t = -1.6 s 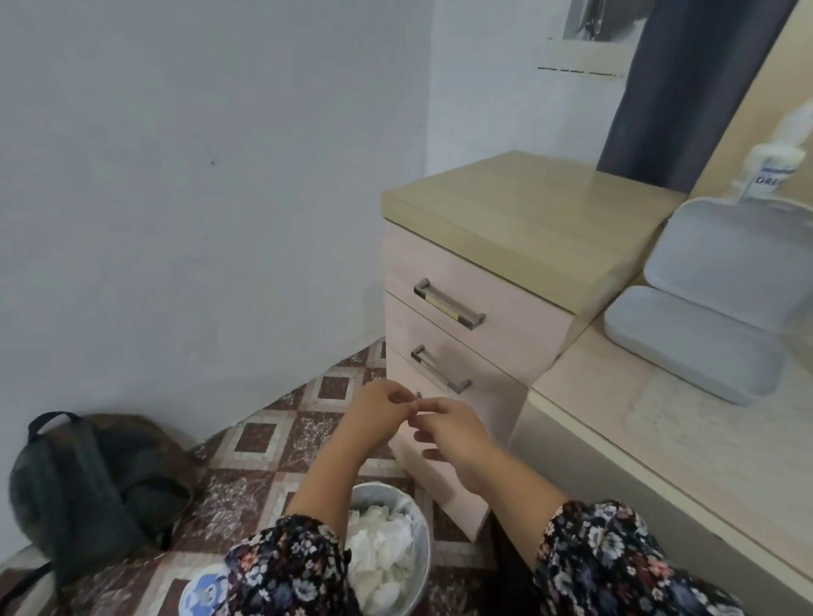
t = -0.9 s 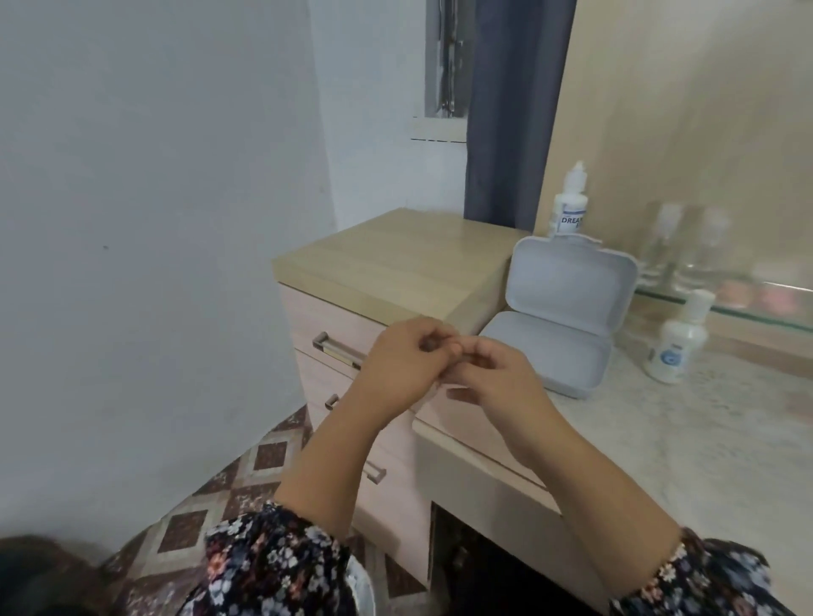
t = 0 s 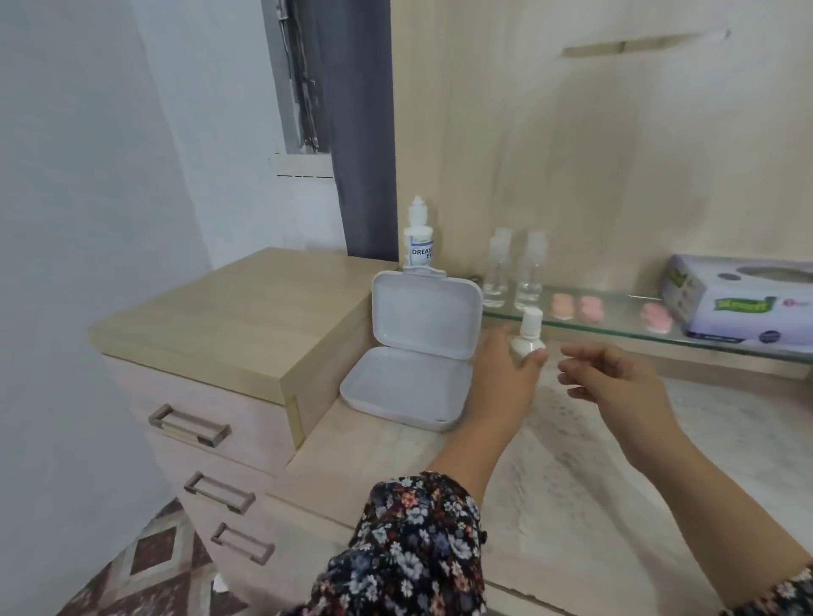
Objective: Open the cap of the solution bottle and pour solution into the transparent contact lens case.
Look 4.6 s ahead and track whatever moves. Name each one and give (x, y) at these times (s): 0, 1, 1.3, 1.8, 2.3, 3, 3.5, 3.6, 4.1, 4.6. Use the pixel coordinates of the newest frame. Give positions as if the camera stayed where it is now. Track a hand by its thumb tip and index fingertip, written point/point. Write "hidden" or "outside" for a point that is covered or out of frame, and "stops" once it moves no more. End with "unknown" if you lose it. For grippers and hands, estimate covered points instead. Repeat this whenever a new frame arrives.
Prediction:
white solution bottle: (527, 351) (570, 366) (566, 362) (556, 365) stops
white bottle cap: (531, 323) (613, 352) (636, 343) (617, 371) (602, 394) stops
left hand: (545, 348)/(526, 335) (579, 384)/(578, 344) (571, 379)/(568, 339) (567, 382)/(555, 340) (566, 383)/(554, 346) (564, 384)/(554, 345) (569, 383)/(561, 340) (556, 380)/(555, 337) (550, 385)/(558, 344) (541, 384)/(559, 344)
right hand: (568, 363)/(561, 350) (596, 353)/(613, 329) (627, 350)/(646, 316) (603, 391)/(596, 377) (625, 390)/(612, 390) (611, 429)/(612, 408) (627, 400)/(633, 380) (630, 401)/(635, 381) (629, 402)/(627, 388) (626, 405)/(625, 393)

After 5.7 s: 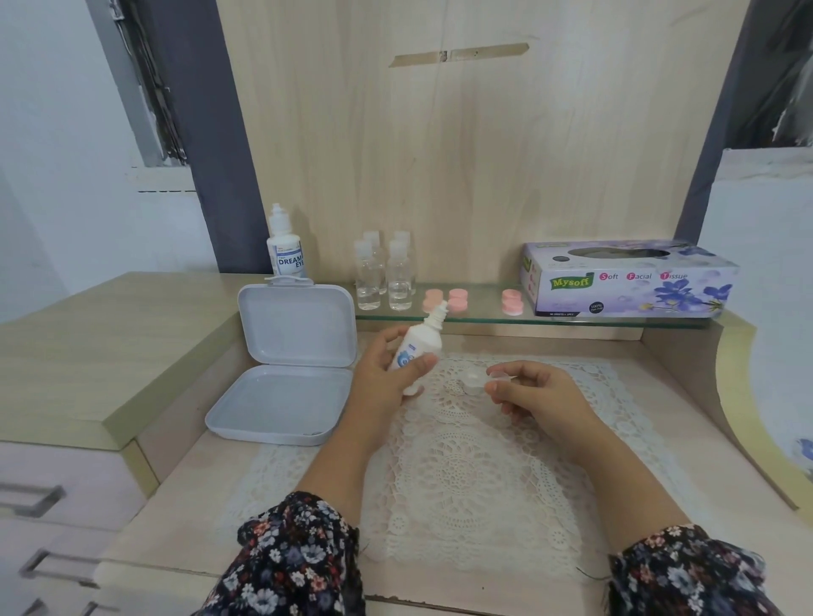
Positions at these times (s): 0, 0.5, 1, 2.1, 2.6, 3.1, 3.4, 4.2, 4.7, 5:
left hand: (436, 356)/(417, 330) (407, 346)/(414, 350) (415, 349)/(409, 348) (419, 343)/(409, 350) (420, 341)/(403, 342) stops

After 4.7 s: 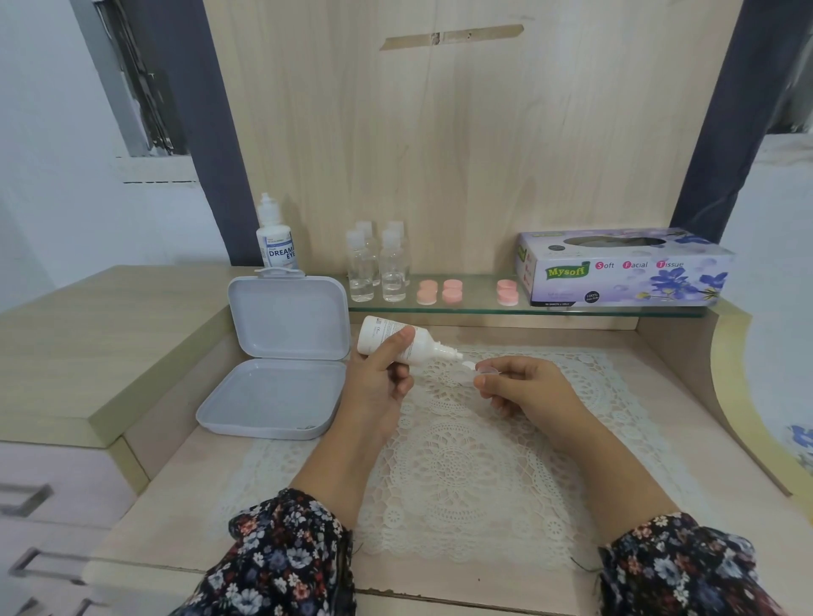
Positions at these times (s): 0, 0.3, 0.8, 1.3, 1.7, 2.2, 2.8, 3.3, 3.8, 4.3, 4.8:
white solution bottle: (399, 342) (400, 342) (402, 342) (403, 343) (401, 342) (401, 343) (398, 342) (401, 344) (401, 344) (400, 344) (416, 345)
left hand: (414, 332)/(397, 331) (414, 333)/(397, 333) (417, 333)/(399, 334) (418, 333)/(400, 334) (417, 332)/(399, 333) (416, 333)/(398, 333) (412, 332)/(395, 332) (416, 334)/(400, 332) (415, 333)/(401, 333) (412, 333)/(407, 336) (429, 336)/(426, 339)

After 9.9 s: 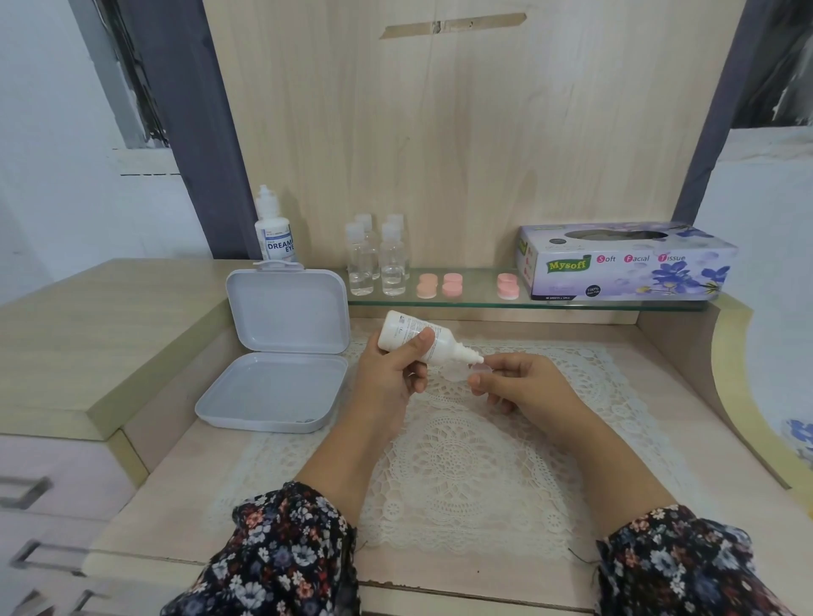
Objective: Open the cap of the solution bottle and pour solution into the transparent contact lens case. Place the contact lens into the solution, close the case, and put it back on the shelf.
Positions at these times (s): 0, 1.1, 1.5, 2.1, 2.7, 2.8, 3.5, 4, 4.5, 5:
white solution bottle: (419, 339) (398, 341) (398, 342) (399, 344) (402, 345) (404, 345) (419, 347) (423, 345) (443, 354) (410, 338)
white bottle cap: hidden (467, 367) (467, 367) (467, 367) (492, 344) (496, 340) (473, 339) (477, 340) (495, 337) (444, 292)
transparent contact lens case: (467, 371) (464, 384) (470, 397) (477, 400) stops
left hand: (433, 335)/(424, 330) (393, 319)/(404, 325) (391, 319)/(402, 328) (394, 323)/(403, 331) (399, 324)/(406, 334) (402, 325)/(408, 337) (419, 329)/(419, 338) (426, 331)/(425, 335) (454, 353)/(437, 347) (418, 330)/(412, 331)
right hand: (468, 379)/(470, 363) (463, 386)/(466, 374) (462, 403)/(471, 388) (486, 365)/(481, 343) (479, 358)/(467, 354) (490, 339)/(488, 325) (481, 351)/(476, 323) (505, 320)/(484, 347) (504, 319)/(499, 339) (544, 312)/(513, 339)

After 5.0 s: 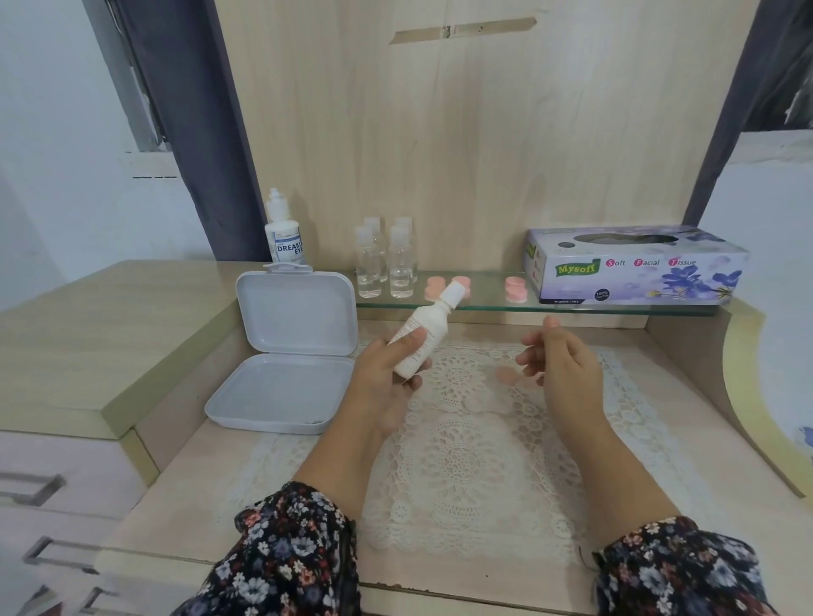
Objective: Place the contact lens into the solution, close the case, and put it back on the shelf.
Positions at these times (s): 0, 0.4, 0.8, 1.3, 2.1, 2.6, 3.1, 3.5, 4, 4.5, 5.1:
white solution bottle: (418, 340) (424, 341) (433, 346) (422, 343) (402, 347) (403, 357) stops
white bottle cap: (452, 295) (455, 296) (473, 317) (430, 303) (401, 313) stops
transparent contact lens case: (486, 404) (486, 404) (486, 404) (486, 404) (488, 402) (509, 404) (513, 403) stops
pink lens case lid: (504, 375) (504, 375) (504, 375) (504, 375) (504, 375) (504, 375) (504, 376) (500, 385) (496, 396) stops
left hand: (426, 333)/(420, 334) (432, 339)/(429, 332) (453, 351)/(433, 334) (439, 354)/(413, 321) (422, 337)/(394, 311) (445, 387)/(487, 354) (496, 383)/(507, 379) (465, 375)/(467, 375) (499, 389)/(504, 376) (505, 391)/(502, 378) (502, 394)/(501, 382)
right hand: (553, 316)/(521, 342) (558, 322)/(529, 344) (560, 323)/(529, 344) (523, 351)/(517, 359) (496, 412)/(491, 393) (517, 419)/(512, 402) stops

